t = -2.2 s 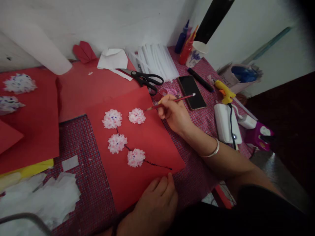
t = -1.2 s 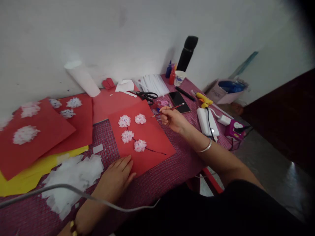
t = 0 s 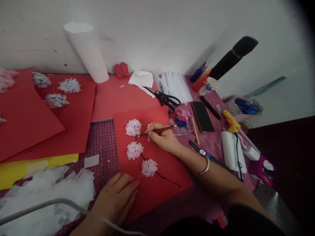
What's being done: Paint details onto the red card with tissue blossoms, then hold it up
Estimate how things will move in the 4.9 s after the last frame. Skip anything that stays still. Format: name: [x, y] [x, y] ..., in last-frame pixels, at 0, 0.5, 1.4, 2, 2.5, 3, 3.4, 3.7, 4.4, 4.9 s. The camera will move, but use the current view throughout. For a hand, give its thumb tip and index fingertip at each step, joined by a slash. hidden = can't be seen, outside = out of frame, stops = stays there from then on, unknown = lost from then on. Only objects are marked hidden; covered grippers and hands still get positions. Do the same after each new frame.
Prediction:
red and black pencil: [157, 131] [155, 131] [162, 135] [159, 134] [158, 134] [158, 134] [158, 132] [159, 131] [159, 137] [162, 133]
left hand: [134, 186]/[140, 184] [134, 187]/[141, 185] [132, 188]/[139, 182] [132, 185]/[138, 174] stops
right hand: [148, 133]/[147, 135] [149, 134]/[148, 136] [154, 135]/[152, 135] [151, 134]/[150, 135] [152, 134]/[149, 137] [152, 133]/[149, 135] [152, 132]/[151, 134] [154, 131]/[152, 133] [152, 137]/[153, 139] [155, 132]/[156, 135]

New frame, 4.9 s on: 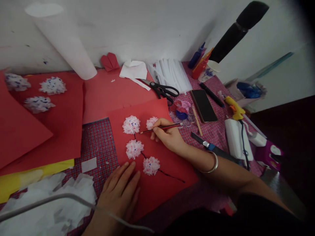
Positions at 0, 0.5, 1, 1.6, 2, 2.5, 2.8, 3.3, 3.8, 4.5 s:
red and black pencil: [160, 128] [163, 126] [158, 132] [163, 126] [162, 127] [160, 128] [161, 128] [162, 126] [164, 124] [154, 129]
right hand: [153, 129]/[155, 131] [155, 127]/[157, 130] [150, 132]/[151, 134] [155, 126]/[157, 128] [154, 126]/[156, 130] [152, 129]/[153, 131] [153, 128]/[154, 130] [154, 126]/[156, 129] [157, 120]/[154, 126] [146, 130]/[148, 133]

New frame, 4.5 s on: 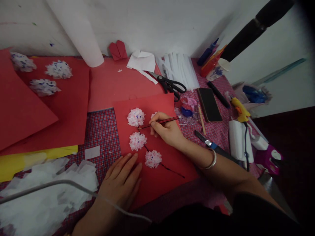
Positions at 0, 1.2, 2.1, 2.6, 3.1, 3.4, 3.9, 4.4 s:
red and black pencil: [159, 123] [158, 124] [160, 125] [173, 130] [172, 140] [171, 140] [172, 135] [173, 137]
left hand: [135, 175]/[141, 165] [137, 174]/[142, 165] [137, 175]/[142, 165] [138, 174]/[142, 163] [142, 187]/[148, 180] stops
right hand: [151, 123]/[153, 126] [148, 125]/[151, 128] [151, 124]/[153, 129] [159, 132]/[157, 134] [160, 142]/[160, 146] [159, 143]/[160, 146] [161, 138]/[161, 141] [163, 141]/[162, 143]

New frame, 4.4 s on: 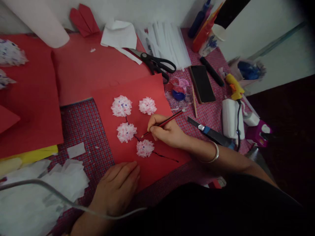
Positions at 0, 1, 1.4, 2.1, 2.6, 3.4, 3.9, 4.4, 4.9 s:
red and black pencil: [162, 123] [162, 120] [163, 121] [162, 127] [159, 130] [159, 129] [161, 125] [159, 127] [157, 129]
right hand: [152, 129]/[151, 131] [151, 125]/[150, 127] [151, 126]/[151, 129] [149, 132]/[149, 132] [145, 136]/[148, 138] [146, 135]/[148, 138] [149, 130]/[151, 133] [148, 133]/[151, 136] [146, 135]/[149, 139]

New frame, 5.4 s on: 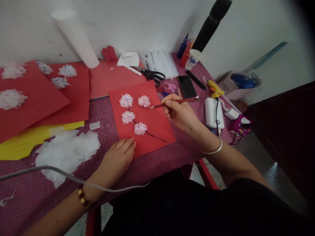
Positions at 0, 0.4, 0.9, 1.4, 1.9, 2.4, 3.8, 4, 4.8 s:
red and black pencil: [174, 103] [181, 127] [163, 129] [162, 130] [162, 130] [162, 130] [162, 130] [162, 130] [167, 129]
red card with four tissue blossoms and a branch: [140, 118] [140, 118] [140, 118] [140, 118] [140, 118] [140, 118] [140, 118] [139, 118] [111, 96]
left hand: [133, 152]/[137, 145] [134, 169]/[138, 166] [134, 142]/[138, 141] [123, 138]/[121, 147] [118, 133]/[114, 143] [120, 132]/[115, 142] [114, 117]/[110, 115] [119, 112]/[118, 120] [73, 90]/[84, 94]
right hand: [165, 101]/[165, 103] [179, 127]/[174, 128] [172, 129]/[160, 123] [182, 97]/[192, 83] [182, 91]/[193, 77] [183, 90]/[192, 76] [170, 128]/[165, 121] [169, 128]/[165, 122] [166, 125]/[162, 117]

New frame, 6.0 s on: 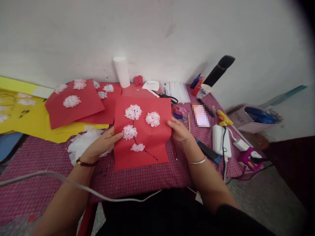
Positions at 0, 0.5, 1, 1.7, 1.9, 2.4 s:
red card with four tissue blossoms and a branch: [142, 132] [146, 131] [143, 128] [147, 125] [146, 126] [144, 125]
left hand: [126, 134]/[127, 127] [127, 123]/[127, 124] [124, 122]/[113, 132] [119, 119]/[125, 123] [125, 121]/[127, 125] [124, 122]/[126, 125]

